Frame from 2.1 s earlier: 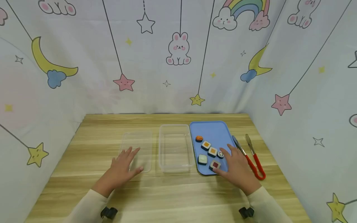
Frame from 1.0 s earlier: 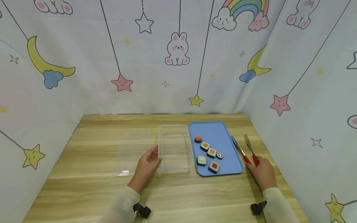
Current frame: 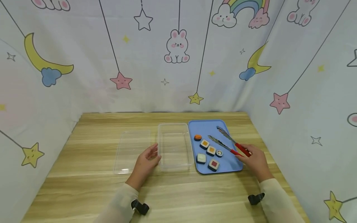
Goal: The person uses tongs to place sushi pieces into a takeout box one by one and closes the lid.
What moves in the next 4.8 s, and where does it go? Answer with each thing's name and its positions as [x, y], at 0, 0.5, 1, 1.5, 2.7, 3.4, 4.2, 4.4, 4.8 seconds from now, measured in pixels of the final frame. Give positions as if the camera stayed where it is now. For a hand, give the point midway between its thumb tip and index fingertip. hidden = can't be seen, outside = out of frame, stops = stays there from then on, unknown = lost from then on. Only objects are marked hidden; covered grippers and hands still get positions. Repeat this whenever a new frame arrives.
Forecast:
red-handled metal tongs: [232, 146] [220, 142] [217, 141] [217, 141] [195, 130] [183, 134] [182, 135] [183, 134] [197, 129]
orange roe sushi: [197, 138] [197, 138] [198, 137] [198, 137] [174, 126] [165, 134] stops
right hand: [233, 149] [222, 145] [219, 143] [220, 143] [198, 132] [186, 135] [184, 136] [185, 136] [199, 132]

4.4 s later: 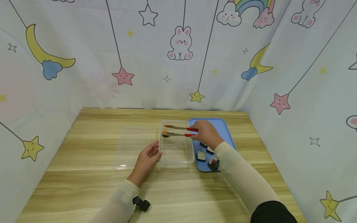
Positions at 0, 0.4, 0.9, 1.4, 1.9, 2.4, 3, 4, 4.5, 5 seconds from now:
red-handled metal tongs: [185, 132] [198, 127] [228, 141] [243, 160] [241, 161] [241, 161] [243, 157] [211, 132] [195, 133] [184, 136]
small round sushi roll: [219, 152] [219, 152] [219, 152] [219, 152] [219, 152] [219, 151] [221, 145] [186, 126] [171, 132] [165, 139]
right hand: [187, 133] [200, 130] [230, 144] [245, 162] [244, 164] [244, 164] [245, 159] [214, 134] [197, 135] [188, 136]

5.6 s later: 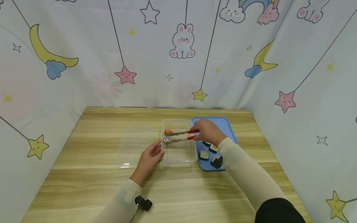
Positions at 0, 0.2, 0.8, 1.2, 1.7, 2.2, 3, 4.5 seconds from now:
red-handled metal tongs: [186, 135] [189, 133] [222, 129] [229, 144] [228, 145] [228, 144] [231, 138] [195, 132]
square sushi with orange center: [206, 144] [206, 144] [206, 144] [206, 144] [206, 144] [208, 141] [210, 133] [176, 133]
right hand: [189, 135] [192, 134] [224, 131] [231, 145] [230, 147] [230, 146] [232, 141] [197, 133]

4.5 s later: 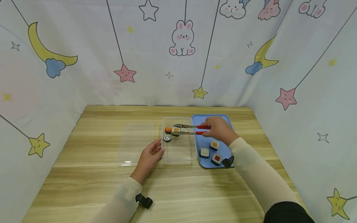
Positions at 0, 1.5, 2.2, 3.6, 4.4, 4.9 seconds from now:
red-handled metal tongs: [195, 130] [201, 123] [234, 140] [237, 149] [233, 136] [211, 133]
square sushi with orange center: [214, 146] [214, 146] [214, 146] [215, 143] [210, 128] [187, 129]
right hand: [197, 131] [202, 126] [236, 141] [239, 151] [235, 138] [214, 134]

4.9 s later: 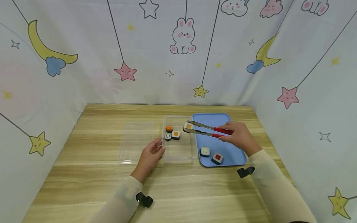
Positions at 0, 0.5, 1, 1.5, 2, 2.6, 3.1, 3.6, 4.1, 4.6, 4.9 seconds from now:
red-handled metal tongs: [212, 132] [194, 137] [189, 139] [187, 139] [198, 130] [230, 142] [229, 155] [229, 154] [231, 151] [234, 142] [230, 136]
square sushi with orange center: [188, 128] [172, 138] [169, 143] stops
square sushi with pale center: [205, 152] [205, 152] [205, 152] [205, 152] [205, 152] [205, 152] [205, 152] [205, 151] [207, 147] [210, 135] [205, 129]
right hand: [214, 133] [196, 138] [191, 140] [190, 139] [200, 132] [232, 144] [233, 156] [231, 155] [233, 153] [236, 144] [232, 138]

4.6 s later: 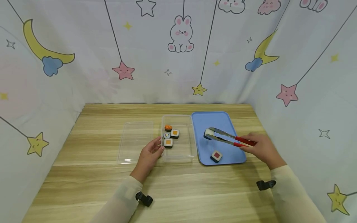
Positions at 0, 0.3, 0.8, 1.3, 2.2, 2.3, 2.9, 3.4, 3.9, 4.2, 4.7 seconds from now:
red-handled metal tongs: [233, 141] [229, 134] [207, 134] [198, 135] [199, 132] [205, 132] [239, 160] [239, 164] [240, 157] [239, 147] [219, 138]
square sushi with pale center: [209, 134] [204, 128] [184, 132] [178, 139] [177, 142] stops
square sushi with red center: [216, 157] [216, 157] [216, 157] [216, 157] [216, 157] [216, 157] [216, 157] [216, 157] [217, 148] [215, 138] [195, 132]
right hand: [236, 142] [231, 137] [210, 136] [201, 136] [202, 134] [207, 135] [241, 161] [242, 166] [242, 160] [241, 150] [222, 140]

